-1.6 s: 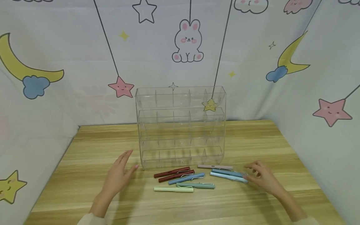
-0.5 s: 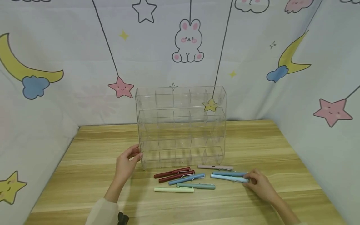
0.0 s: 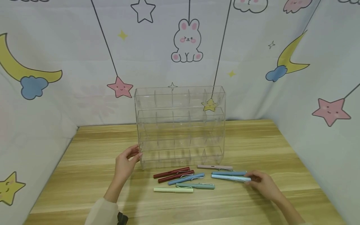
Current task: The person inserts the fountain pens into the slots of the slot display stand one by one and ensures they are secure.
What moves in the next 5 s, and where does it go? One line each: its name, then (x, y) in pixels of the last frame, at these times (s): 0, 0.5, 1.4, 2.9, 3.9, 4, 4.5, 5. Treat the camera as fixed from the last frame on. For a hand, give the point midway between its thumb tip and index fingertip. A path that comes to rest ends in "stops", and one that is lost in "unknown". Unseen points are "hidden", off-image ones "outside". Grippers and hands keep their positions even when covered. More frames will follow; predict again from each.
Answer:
light blue fountain pen: (231, 178) (232, 175) (206, 150) (155, 158) stops
right hand: (240, 178) (243, 169) (219, 149) (163, 155) (165, 156) (166, 155) (180, 159) (212, 167)

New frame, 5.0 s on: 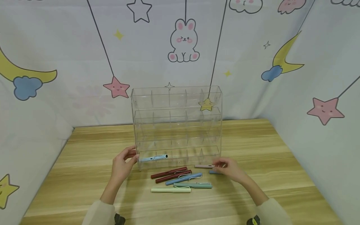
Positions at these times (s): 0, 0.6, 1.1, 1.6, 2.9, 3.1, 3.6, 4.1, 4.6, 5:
steel blue fountain pen: (214, 172) (214, 172) (227, 172) (227, 173) (191, 155) (185, 155) (175, 156) (172, 156) stops
right hand: (209, 166) (233, 170) (233, 172) (234, 173) (201, 155) (194, 155) (182, 154) (175, 154) (179, 152) (180, 154)

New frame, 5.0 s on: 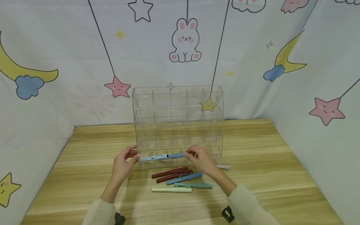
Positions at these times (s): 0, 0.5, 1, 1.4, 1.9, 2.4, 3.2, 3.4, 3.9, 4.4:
dusty pink fountain pen: (223, 167) (223, 167) (223, 167) (223, 167) (223, 167) (213, 166) (214, 171) stops
right hand: (181, 154) (181, 154) (185, 156) (199, 161) (219, 166) (223, 168) (224, 171) stops

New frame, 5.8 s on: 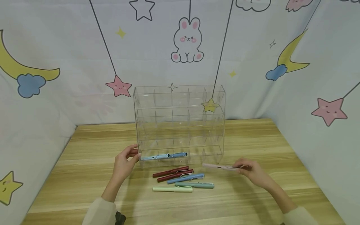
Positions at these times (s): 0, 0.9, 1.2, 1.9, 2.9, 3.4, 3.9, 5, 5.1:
dusty pink fountain pen: (220, 167) (200, 154) (194, 154) stops
right hand: (230, 168) (206, 154) (199, 151) (194, 150) (198, 153) (202, 156) (205, 178) (205, 185) (206, 184)

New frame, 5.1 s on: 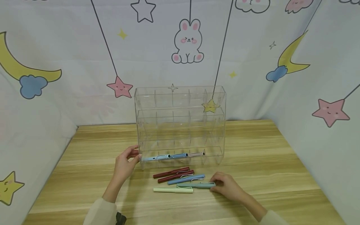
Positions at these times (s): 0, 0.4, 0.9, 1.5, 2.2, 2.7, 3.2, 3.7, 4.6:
sage green fountain pen: (196, 186) (199, 183) (214, 170) (222, 157) (211, 154) stops
right hand: (206, 185) (210, 181) (225, 169) (231, 158) (217, 154) (212, 152) (212, 150) (215, 152) (215, 152)

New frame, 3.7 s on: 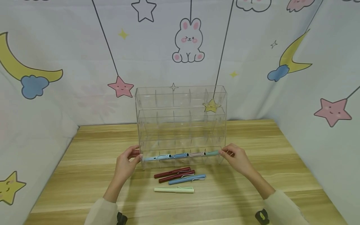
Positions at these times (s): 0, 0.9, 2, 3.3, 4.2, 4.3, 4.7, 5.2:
pale yellow-green fountain pen: (174, 190) (174, 190) (174, 190) (177, 189) (208, 170) (213, 167) (224, 158) (226, 149)
right hand: (216, 152) (216, 152) (189, 185) (188, 188) (218, 163) (223, 160) (234, 152) (238, 144)

